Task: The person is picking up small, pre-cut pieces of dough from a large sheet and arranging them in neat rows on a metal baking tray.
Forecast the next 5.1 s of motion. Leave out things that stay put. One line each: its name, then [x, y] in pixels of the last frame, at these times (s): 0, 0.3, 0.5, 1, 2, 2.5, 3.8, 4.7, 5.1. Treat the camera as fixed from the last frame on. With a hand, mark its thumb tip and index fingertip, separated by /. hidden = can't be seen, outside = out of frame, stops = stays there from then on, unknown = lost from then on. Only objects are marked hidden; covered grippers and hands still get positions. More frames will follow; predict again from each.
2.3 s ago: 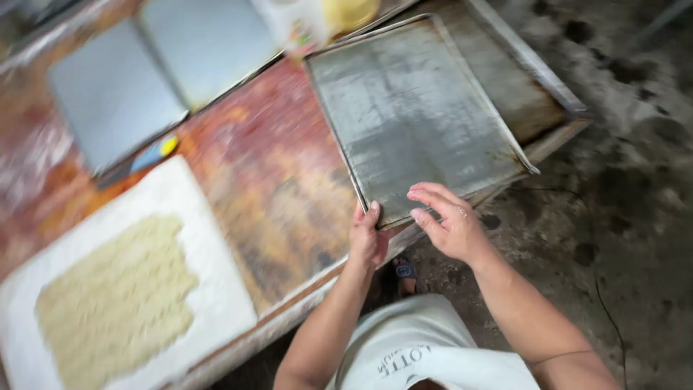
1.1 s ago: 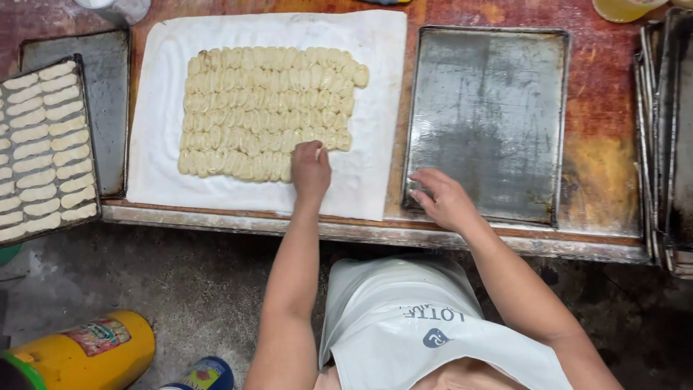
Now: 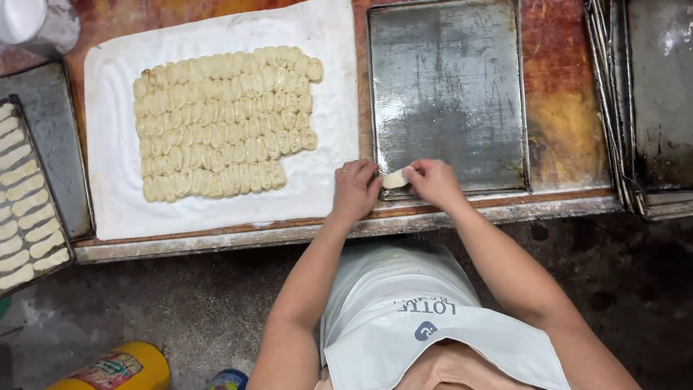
left hand: [381, 179]/[378, 167] [394, 189]/[394, 176] [398, 188]/[395, 182] [417, 209]/[402, 175] [268, 179]/[269, 172] [270, 175]/[266, 168] [392, 167]/[390, 155] [356, 178]/[342, 147] [258, 184]/[258, 176]
right hand: [408, 171]/[408, 170] [403, 187]/[401, 174] [407, 185]/[407, 180] [411, 213]/[407, 177] [313, 152]/[312, 149] [330, 175]/[327, 170] [404, 165]/[402, 151] [379, 174]/[380, 143] [270, 181]/[268, 174]

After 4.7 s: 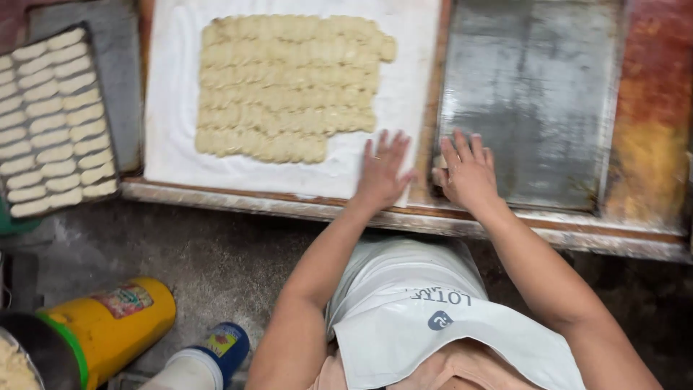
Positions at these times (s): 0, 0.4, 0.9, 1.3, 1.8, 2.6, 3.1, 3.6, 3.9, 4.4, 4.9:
small dough piece: hidden hidden hidden hidden hidden [364, 130] [468, 124] [462, 128] stops
left hand: [416, 173]/[409, 139] [312, 159]/[313, 151] [409, 145]/[411, 136] [457, 146]/[455, 141] [477, 171]/[462, 141] [296, 151]/[295, 143] [457, 132]/[458, 115] [456, 129]/[454, 124] [473, 136]/[467, 109] [459, 152]/[451, 116] [284, 154]/[284, 149]
right hand: [438, 174]/[447, 142] [324, 158]/[323, 151] [477, 137]/[477, 133] [472, 147]/[474, 145] [463, 175]/[470, 141] [373, 132]/[373, 128] [489, 123]/[492, 114] [470, 132]/[470, 124] [464, 156]/[467, 117] [453, 151]/[472, 115] [299, 160]/[300, 155]

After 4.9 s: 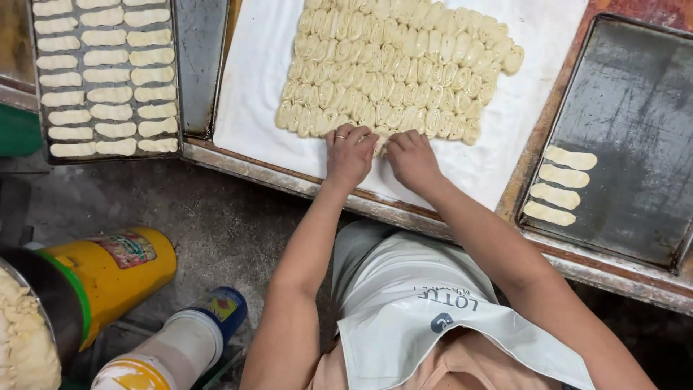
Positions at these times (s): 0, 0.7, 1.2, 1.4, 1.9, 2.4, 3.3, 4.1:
small dough piece: [380, 144] [582, 138] stops
small dough piece: hidden hidden hidden hidden hidden [387, 151] [595, 117] hidden
left hand: [375, 145]/[376, 140] [566, 143]/[571, 130] [598, 152]/[607, 123] [606, 170]/[588, 134] [391, 130]/[389, 123] [367, 144]/[370, 139] [581, 119]/[584, 109] [616, 148]/[601, 114]
right hand: [389, 154]/[390, 149] [605, 145]/[608, 143] [585, 164]/[591, 135] [584, 171]/[597, 137] [446, 156]/[443, 142] [392, 164]/[391, 159] [613, 125]/[614, 118] [592, 145]/[605, 118]

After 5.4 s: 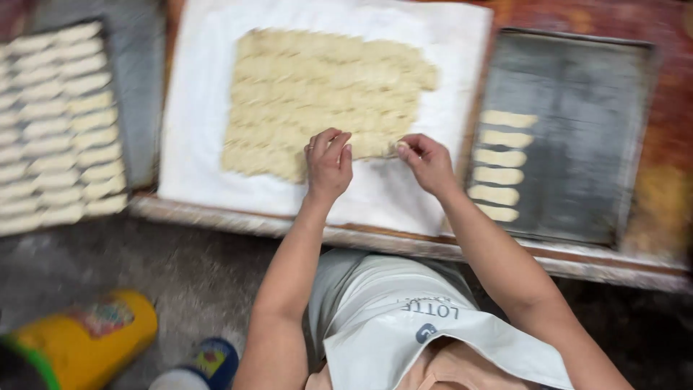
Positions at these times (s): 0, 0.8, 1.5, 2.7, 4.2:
small dough piece: [398, 147] [509, 101] [513, 96] stops
small dough piece: hidden hidden hidden [504, 93] [517, 77]
left hand: [348, 147]/[350, 136] [508, 101]/[507, 95] [521, 117]/[511, 83] [392, 122]/[394, 116] [541, 93]/[520, 68]
right hand: [400, 149]/[400, 143] [515, 101]/[512, 100] [506, 118]/[515, 90] [504, 101]/[514, 98] [520, 101]/[529, 69]

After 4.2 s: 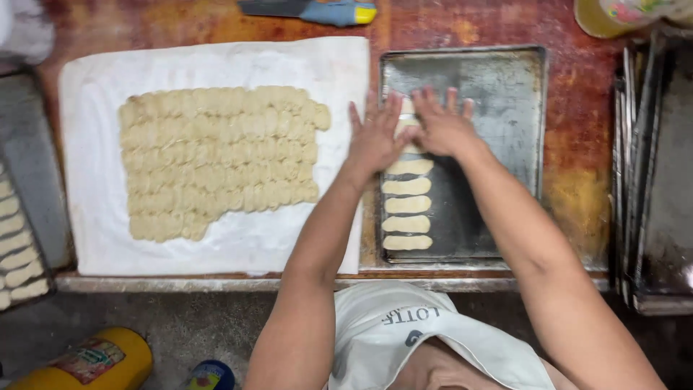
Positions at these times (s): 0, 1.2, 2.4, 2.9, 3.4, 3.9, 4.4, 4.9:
small dough piece: hidden [311, 177] [406, 82] stops
small dough piece: hidden hidden hidden hidden [188, 229] [320, 155] [408, 68] [407, 62]
left hand: [419, 128]/[401, 98] [211, 202]/[207, 192] [421, 106]/[406, 76] [279, 185]/[267, 169] [173, 226]/[176, 224] [239, 174]/[238, 167] [391, 74]/[388, 65] [405, 63]/[404, 41]
right hand: [409, 131]/[416, 94] [302, 187]/[308, 177] [412, 112]/[413, 78] [331, 152]/[327, 139] [196, 237]/[200, 232] [317, 170]/[321, 158] [422, 54]/[423, 48] [417, 70]/[416, 51]

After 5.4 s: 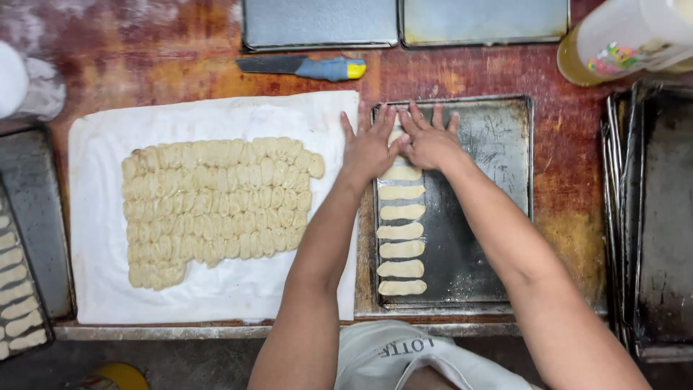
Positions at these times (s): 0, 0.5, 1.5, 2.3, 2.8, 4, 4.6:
small dough piece: hidden hidden [349, 272] [464, 296] hidden [404, 324] [404, 324]
small dough piece: hidden hidden hidden hidden hidden [163, 273] [172, 286]
left hand: [406, 138]/[394, 111] [209, 256]/[199, 253] [264, 256]/[264, 249] [449, 290]/[448, 275] [471, 317]/[459, 281] [163, 279]/[154, 274] [141, 285]/[140, 280]
right hand: [401, 143]/[402, 115] [267, 243]/[264, 239] [361, 255]/[368, 244] [458, 282]/[458, 276] [457, 315]/[455, 279] [204, 282]/[195, 276] [197, 290]/[194, 286]

